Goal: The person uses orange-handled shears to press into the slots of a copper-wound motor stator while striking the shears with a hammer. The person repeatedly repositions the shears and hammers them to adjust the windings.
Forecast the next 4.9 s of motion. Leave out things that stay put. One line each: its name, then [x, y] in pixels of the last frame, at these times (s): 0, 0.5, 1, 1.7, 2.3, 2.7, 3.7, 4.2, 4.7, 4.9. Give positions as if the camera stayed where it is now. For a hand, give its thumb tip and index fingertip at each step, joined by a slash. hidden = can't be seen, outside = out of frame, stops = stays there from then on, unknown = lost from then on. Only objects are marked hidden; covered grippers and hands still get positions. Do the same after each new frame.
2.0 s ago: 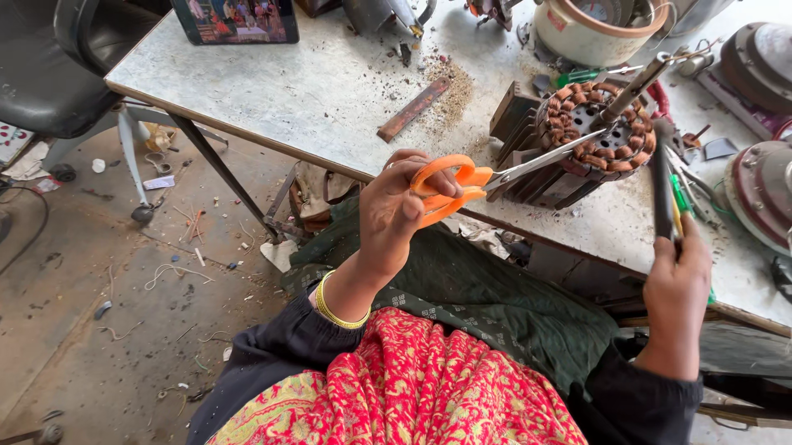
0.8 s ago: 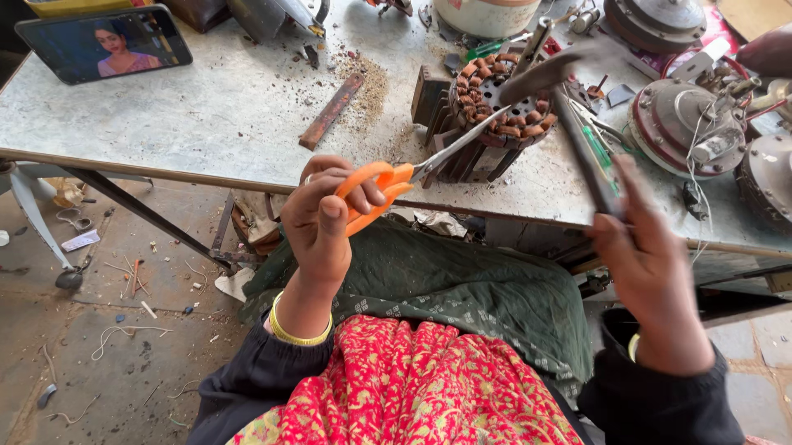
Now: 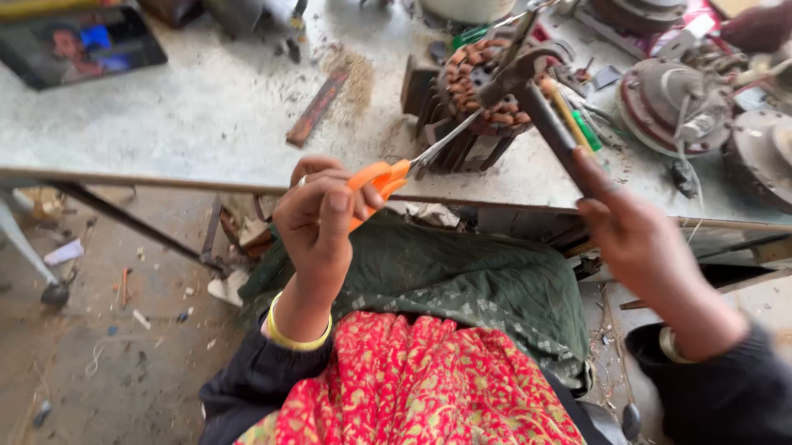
black-handled claw hammer: [559, 142] [601, 138] [709, 137] [619, 183] [594, 207] [578, 219] [567, 232] [736, 174] [603, 128] [671, 108]
left hand: [344, 189]/[359, 209] [345, 192]/[357, 207] [343, 185]/[355, 205] [351, 184]/[367, 202] [332, 189]/[353, 151] [338, 195]/[365, 164] [337, 194]/[367, 166] [337, 192]/[365, 163] [343, 189]/[369, 166] [343, 185]/[372, 166]
right hand: [611, 225]/[610, 200] [654, 207]/[644, 201] [665, 190]/[662, 192] [613, 243]/[621, 210] [595, 255]/[602, 212] [584, 264]/[589, 218] [566, 274]/[572, 232] [664, 200]/[641, 216] [675, 199]/[667, 200] [673, 192]/[669, 188]

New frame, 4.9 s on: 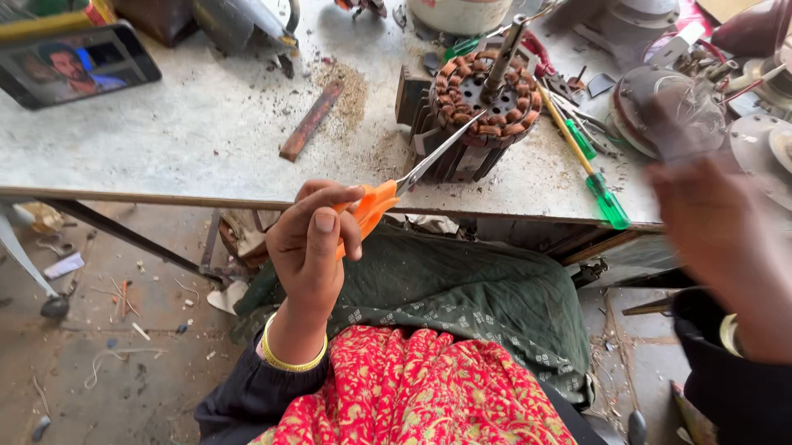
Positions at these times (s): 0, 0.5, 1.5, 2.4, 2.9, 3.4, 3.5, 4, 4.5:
orange-handled shears: [400, 188] [394, 184] [385, 189] [379, 182] [382, 184] [388, 196] [383, 193] [319, 198] [382, 208]
black-handled claw hammer: [662, 117] [641, 126] [596, 145] hidden hidden hidden hidden hidden hidden
left hand: [328, 207]/[358, 187] [324, 208]/[350, 184] [344, 215]/[347, 170] [263, 168]/[301, 143] [312, 195]/[330, 168] [365, 242]/[365, 217] [339, 233]/[341, 203] [197, 233]/[195, 201] [285, 226]/[288, 195]
right hand: [667, 202]/[663, 197] [635, 181]/[638, 156] [595, 180]/[608, 143] [472, 162]/[523, 68] [469, 158]/[523, 75] [466, 161]/[520, 78] [466, 160]/[519, 77] [463, 163]/[519, 78] [476, 162]/[537, 83]

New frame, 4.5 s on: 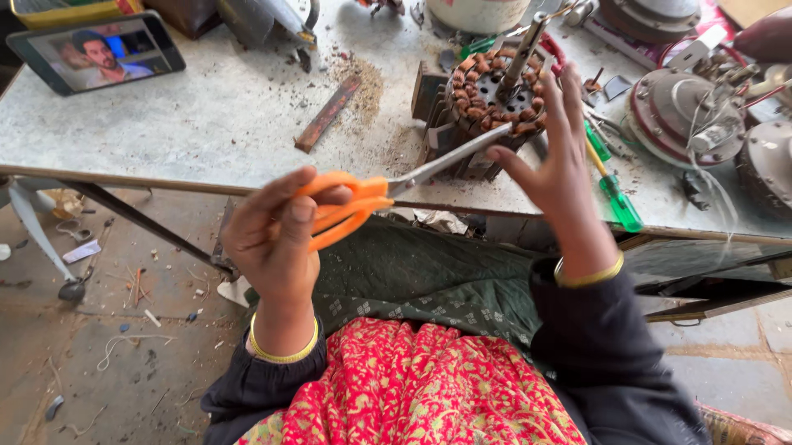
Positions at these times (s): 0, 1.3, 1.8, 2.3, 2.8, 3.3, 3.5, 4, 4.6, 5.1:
orange-handled shears: [394, 188] [439, 208] [438, 206] [441, 196] [427, 182] [475, 195] [481, 191] [444, 171] [452, 176] [439, 170]
left hand: [300, 201]/[303, 172] [374, 267]/[380, 223] [384, 262]/[390, 220] [393, 242]/[399, 198] [363, 216]/[361, 179] [438, 259]/[444, 241] [466, 278]/[471, 268] [359, 202]/[360, 175] [405, 239]/[399, 218] [336, 197]/[326, 156]
right hand: [487, 151]/[551, 73] [405, 252]/[386, 245] [409, 248]/[388, 240] [405, 237]/[386, 225] [551, 26]/[533, 10] [503, 35]/[490, 43] [507, 34]/[493, 41] [508, 37]/[497, 39] [515, 37]/[501, 36] [520, 40]/[503, 38]

